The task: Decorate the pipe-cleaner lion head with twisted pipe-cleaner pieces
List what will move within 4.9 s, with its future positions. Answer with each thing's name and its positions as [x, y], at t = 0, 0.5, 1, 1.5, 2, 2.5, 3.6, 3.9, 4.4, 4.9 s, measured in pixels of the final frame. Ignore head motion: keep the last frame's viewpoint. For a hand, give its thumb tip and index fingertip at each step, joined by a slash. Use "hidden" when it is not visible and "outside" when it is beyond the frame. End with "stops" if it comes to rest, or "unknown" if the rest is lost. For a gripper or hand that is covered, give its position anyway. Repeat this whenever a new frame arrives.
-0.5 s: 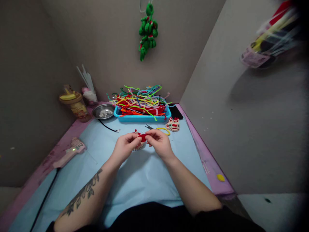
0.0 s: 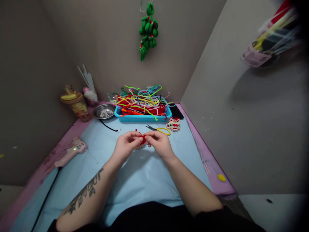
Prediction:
right hand: [145, 137]/[144, 136] [148, 139]/[145, 141] [144, 138]/[145, 139] [146, 135]/[146, 138] [150, 133]/[151, 136] [149, 134]/[150, 137] [145, 137]/[149, 131] [146, 137]/[150, 130] [145, 138]/[149, 131] [145, 136]/[147, 139]

